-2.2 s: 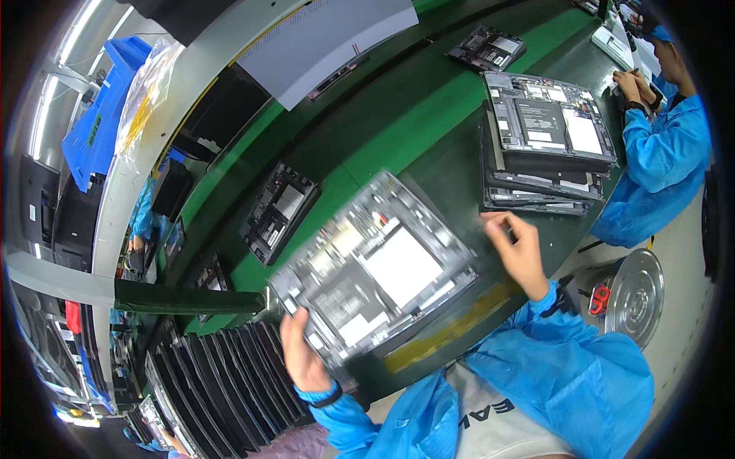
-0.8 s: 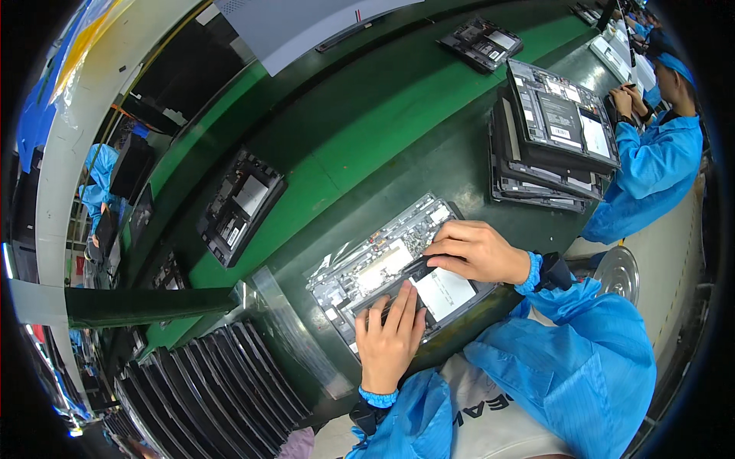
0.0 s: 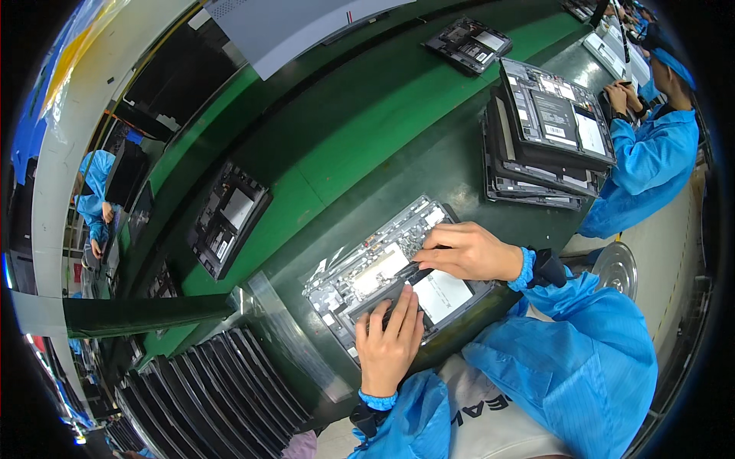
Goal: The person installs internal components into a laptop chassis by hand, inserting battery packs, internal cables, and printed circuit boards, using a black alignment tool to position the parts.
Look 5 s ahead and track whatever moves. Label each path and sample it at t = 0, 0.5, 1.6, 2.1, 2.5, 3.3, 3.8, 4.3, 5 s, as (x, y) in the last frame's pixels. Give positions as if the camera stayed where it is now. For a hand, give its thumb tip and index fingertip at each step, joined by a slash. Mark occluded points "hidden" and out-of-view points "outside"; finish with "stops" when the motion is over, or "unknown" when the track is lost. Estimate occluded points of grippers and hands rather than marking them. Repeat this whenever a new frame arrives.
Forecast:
black tweezer-like alignment tool: (416, 267) (408, 281) (425, 260) (424, 262) (427, 260) (426, 259) (425, 263) (435, 254) (436, 253)
left hand: (413, 317)/(412, 297) (415, 318)/(414, 297) (419, 314)/(411, 292) (418, 315)/(412, 293) (416, 315)/(410, 294) (415, 314)/(412, 295) (416, 314)/(412, 293) (408, 299)/(405, 300) (408, 299)/(405, 287)
right hand: (428, 270)/(419, 259) (420, 285)/(412, 271) (430, 264)/(430, 255) (427, 266)/(424, 256) (434, 265)/(432, 253) (432, 266)/(430, 256) (426, 270)/(422, 259) (431, 266)/(426, 254) (434, 262)/(431, 248)

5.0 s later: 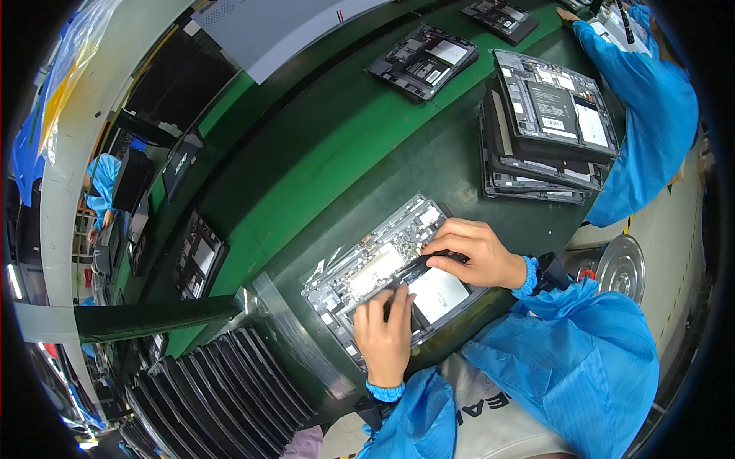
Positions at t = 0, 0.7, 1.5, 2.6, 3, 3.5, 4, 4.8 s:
black tweezer-like alignment tool: (432, 256) (412, 265) (424, 254) (427, 243) (427, 243) (404, 235) (419, 279) (481, 354)
left hand: (406, 301)/(403, 289) (408, 308)/(403, 290) (405, 310)/(404, 290) (402, 307)/(401, 287) (399, 306)/(401, 286) (401, 304)/(401, 283) (399, 305)/(399, 283) (443, 360)/(446, 358)
right hand: (430, 265)/(427, 251) (427, 269)/(422, 258) (425, 264)/(436, 250) (411, 260)/(421, 248) (410, 259)/(419, 249) (401, 256)/(402, 228) (423, 275)/(402, 266) (471, 369)/(464, 357)

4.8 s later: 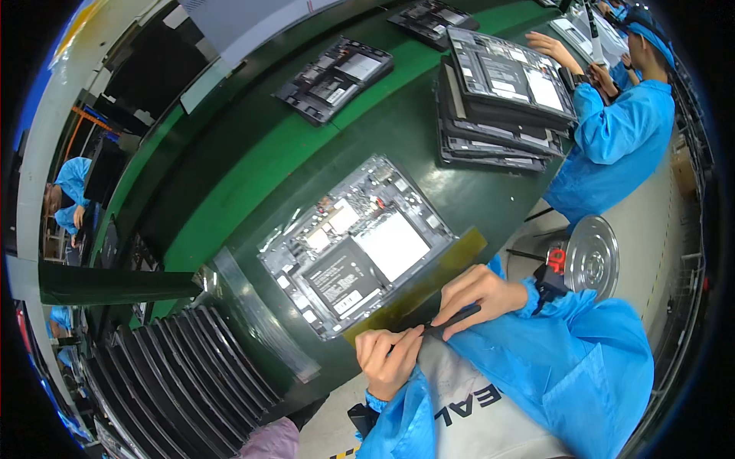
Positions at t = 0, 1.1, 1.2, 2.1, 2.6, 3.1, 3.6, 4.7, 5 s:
black tweezer-like alignment tool: (455, 318) (468, 270) (463, 273) (419, 248) (450, 236) (481, 283) (522, 235) (383, 160) (598, 161)
left hand: (416, 334)/(419, 328) (456, 306)/(441, 279) (455, 306)/(441, 278) (382, 314)/(379, 282) (401, 302)/(389, 273) (464, 323)/(455, 297) (479, 326)/(473, 304) (418, 244)/(414, 217) (400, 219)/(397, 206)
right hand: (447, 336)/(437, 322) (454, 278)/(447, 269) (452, 279)/(445, 268) (410, 268)/(400, 254) (436, 255)/(428, 240) (470, 293)/(468, 282) (506, 248)/(504, 230) (389, 172)/(374, 122) (588, 156)/(583, 212)

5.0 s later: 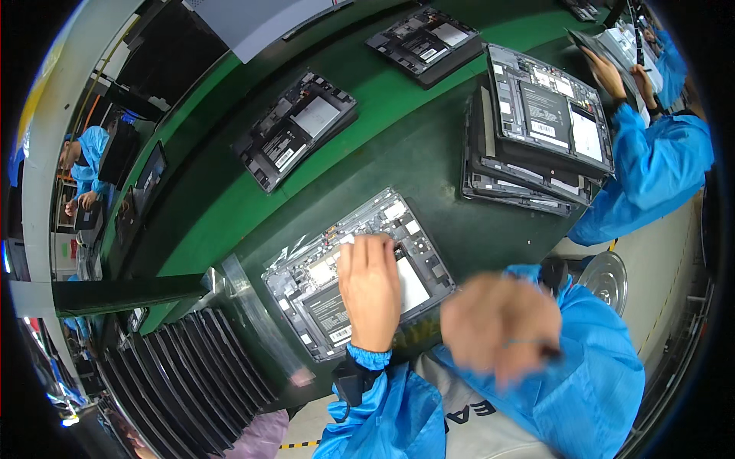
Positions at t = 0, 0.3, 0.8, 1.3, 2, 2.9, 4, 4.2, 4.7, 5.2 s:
open laptop chassis with battery: (357, 273) (357, 273) (370, 269) (246, 209) (264, 144) (195, 234) stops
open laptop chassis with battery: (295, 131) (295, 131) (295, 131) (308, 115) (457, 67) (363, 254) (361, 260) stops
black tweezer-like alignment tool: (547, 351) (576, 425) (470, 225) hidden hidden (468, 246) (382, 277) (381, 282) (382, 245) (377, 250)
small yellow tape piece: (367, 292) (367, 292) (384, 284) (247, 221) hidden hidden hidden hidden hidden hidden
left hand: (389, 251)/(386, 240) (303, 302)/(267, 291) (309, 324)/(294, 303) (207, 287)/(203, 270) (225, 182)/(223, 175) (350, 324)/(297, 310) (385, 295)/(373, 277) (384, 295)/(372, 278) (387, 286)/(376, 269) (385, 288)/(375, 271)
right hand: (518, 364)/(494, 384) (569, 432)/outside (447, 233)/(443, 218) (320, 121)/(345, 109) (486, 107)/(509, 82) (448, 251)/(444, 231) (390, 266)/(378, 243) (385, 272)/(372, 253) (397, 252)/(395, 234) (392, 254)/(390, 240)

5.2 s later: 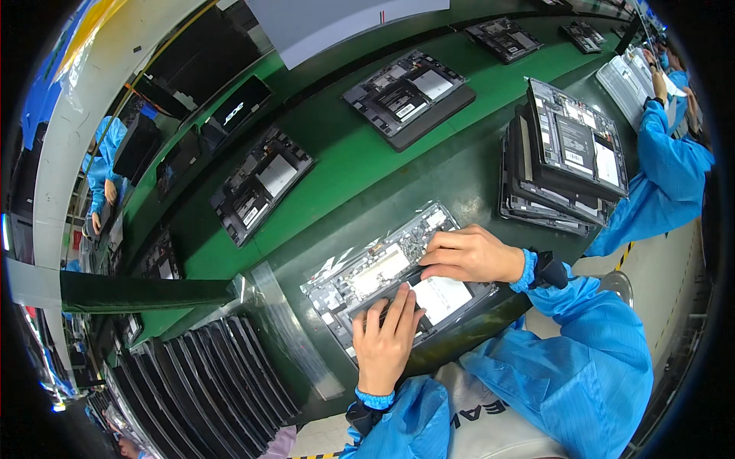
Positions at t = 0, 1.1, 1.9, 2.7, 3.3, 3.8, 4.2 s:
black tweezer-like alignment tool: (413, 273) (408, 270) (427, 245) (399, 250) (413, 291) (448, 333) (475, 366)
left hand: (417, 313)/(409, 295) (417, 308)/(406, 290) (413, 306)/(404, 289) (412, 304)/(404, 288) (426, 357)/(428, 349) (456, 349)/(457, 335) (445, 367)/(447, 363)
right hand: (428, 277)/(427, 263) (423, 275)/(426, 260) (413, 264)/(419, 251) (405, 266)/(409, 242) (420, 284)/(397, 271) (450, 318)/(443, 307) (465, 376)/(462, 365)

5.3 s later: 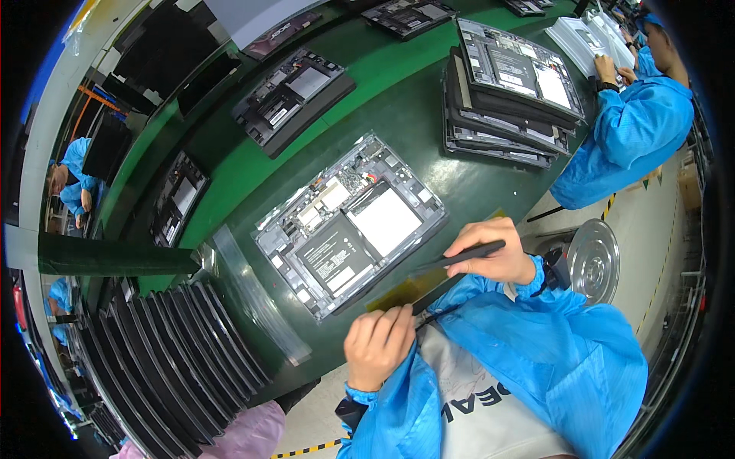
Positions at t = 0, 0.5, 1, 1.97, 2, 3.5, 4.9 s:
open laptop chassis with battery: (350, 224) (350, 224) (350, 224) (350, 224) (350, 224) (350, 224) (359, 190)
black tweezer-like alignment tool: (462, 256) (440, 268) (459, 273) (446, 214) (458, 220) (378, 101) (439, 164)
left hand: (404, 317)/(408, 307) (424, 309)/(418, 287) (419, 312)/(414, 296) (404, 279)/(392, 254) (413, 282)/(403, 258) (379, 188)/(361, 158) (301, 251)/(268, 242)
right hand: (450, 274)/(449, 254) (428, 280)/(426, 269) (443, 283)/(443, 268) (429, 233)/(429, 219) (439, 236)/(441, 223) (377, 111)/(381, 60) (425, 168)/(424, 157)

